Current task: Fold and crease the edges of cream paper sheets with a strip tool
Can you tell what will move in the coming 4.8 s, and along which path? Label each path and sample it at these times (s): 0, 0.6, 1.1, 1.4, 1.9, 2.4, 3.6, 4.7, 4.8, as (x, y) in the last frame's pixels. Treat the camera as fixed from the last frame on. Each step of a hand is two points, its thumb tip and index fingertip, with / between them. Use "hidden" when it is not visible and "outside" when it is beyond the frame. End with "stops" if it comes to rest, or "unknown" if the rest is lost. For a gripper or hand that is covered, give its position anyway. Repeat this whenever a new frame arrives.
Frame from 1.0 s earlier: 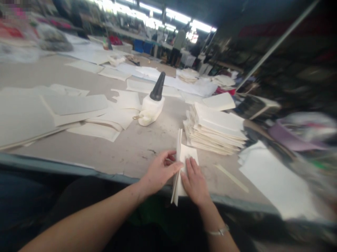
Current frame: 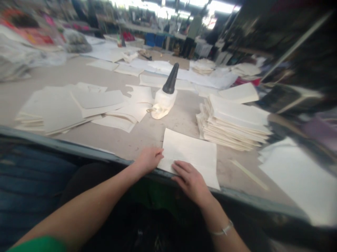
cream paper sheet: (190, 157) (189, 156) (188, 148) (213, 127) (199, 143) (185, 151) (188, 155) stops
cream backing sheet: hidden hidden (164, 158) (186, 158) (180, 157) hidden hidden hidden hidden
left hand: (162, 157)/(165, 155) (168, 156)/(166, 152) (187, 188)/(186, 168) (186, 183)/(185, 166) (188, 174)/(186, 166) unknown
right hand: (175, 176)/(171, 165) (171, 170)/(170, 159) (186, 159)/(185, 163) (220, 119)/(222, 119) (207, 146)/(207, 136) (205, 177)/(197, 165) (212, 177)/(203, 169) (212, 157)/(212, 156) (212, 157)/(212, 156)

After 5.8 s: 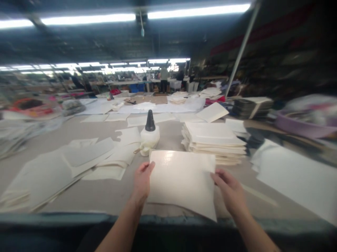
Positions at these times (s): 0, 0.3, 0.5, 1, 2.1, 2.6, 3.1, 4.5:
cream paper sheet: (182, 182) (183, 180) (182, 179) (187, 184) (187, 190) (182, 187) (189, 193) (190, 194)
left hand: (154, 163)/(154, 166) (151, 164)/(150, 168) (149, 163)/(147, 174) (154, 167)/(150, 174) (151, 167)/(153, 168) unknown
right hand: (212, 174)/(213, 173) (214, 172)/(215, 171) (212, 172)/(214, 171) (215, 171)/(219, 165) (214, 175)/(218, 169) (212, 170)/(212, 166) (218, 167)/(218, 176) (219, 167)/(217, 165)

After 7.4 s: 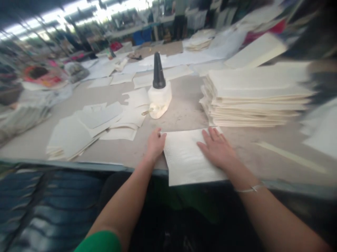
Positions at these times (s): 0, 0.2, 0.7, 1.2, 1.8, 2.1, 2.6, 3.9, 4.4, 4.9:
cream paper sheet: (196, 155) (196, 156) (196, 156) (193, 157) (192, 157) (192, 156) (194, 156) (187, 152) stops
left hand: (166, 134)/(162, 129) (183, 154)/(178, 137) (190, 180)/(180, 153) (170, 153)/(167, 141) (171, 151)/(165, 140) (171, 151)/(165, 140) (169, 145)/(165, 136) (179, 145)/(178, 134) (181, 146)/(178, 134) (186, 149)/(180, 136)

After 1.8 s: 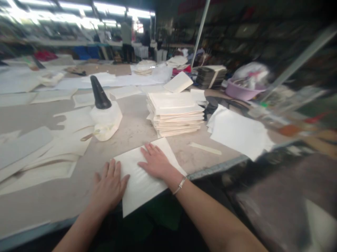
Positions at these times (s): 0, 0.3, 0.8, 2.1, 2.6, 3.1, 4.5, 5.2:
cream paper sheet: (147, 174) (147, 172) (148, 171) (141, 170) (142, 172) (142, 170) (138, 171) (139, 171)
left hand: (125, 175)/(118, 163) (125, 174)/(119, 163) (121, 169)/(117, 159) (133, 165)/(131, 153) (135, 166)/(131, 153) (141, 167)/(133, 155) (133, 163)/(122, 151) (133, 164)/(124, 152)
right hand: (137, 164)/(141, 149) (153, 150)/(160, 139) (173, 152)/(174, 146) (130, 192)/(141, 166) (144, 197)/(153, 175) (147, 159)/(152, 147) (140, 170)/(149, 152) (149, 170)/(154, 155)

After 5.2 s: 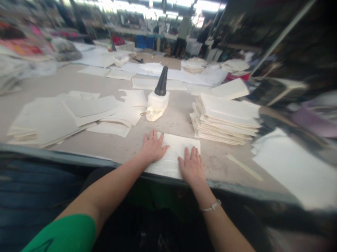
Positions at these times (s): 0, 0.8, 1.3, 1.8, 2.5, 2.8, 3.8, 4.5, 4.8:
flat cream strip tool: (244, 167) (244, 167) (236, 162) (215, 148) (213, 144) (214, 144) (217, 151) (219, 156) (215, 147)
left hand: (170, 148)/(163, 135) (167, 147)/(161, 134) (173, 144)/(170, 135) (182, 149)/(182, 142) (202, 154)/(200, 145) (200, 153)/(199, 148) (200, 154)/(202, 152) (201, 156)/(201, 156) (201, 157)/(201, 157)
right hand: (180, 158)/(187, 149) (186, 160)/(191, 150) (234, 163)/(236, 161) (216, 150)/(215, 152) (205, 142)/(203, 143) (207, 145)/(204, 145) (207, 149)/(204, 148) (208, 154)/(206, 154) (206, 144)/(203, 144)

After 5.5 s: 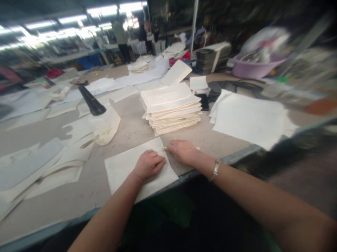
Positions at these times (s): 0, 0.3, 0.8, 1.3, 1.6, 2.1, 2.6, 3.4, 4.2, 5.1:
flat cream strip tool: (180, 148) (171, 138) (182, 154) (182, 157) (184, 166) (169, 154) (164, 141) (163, 142) (173, 166) (170, 170)
left hand: (164, 161)/(162, 163) (164, 161)/(163, 162) (164, 162)/(161, 165) (166, 183)/(169, 172) (165, 183)/(167, 172) (164, 184)/(167, 174) (164, 184)/(167, 174) (164, 184)/(166, 175) stops
right hand: (171, 150)/(171, 151) (164, 138)/(163, 139) (173, 157)/(171, 158) (174, 161)/(173, 161) (178, 170)/(177, 170) (170, 156)/(173, 156) (164, 144)/(165, 144) (166, 145)/(167, 145) (175, 170)/(178, 172) (173, 171)/(176, 173)

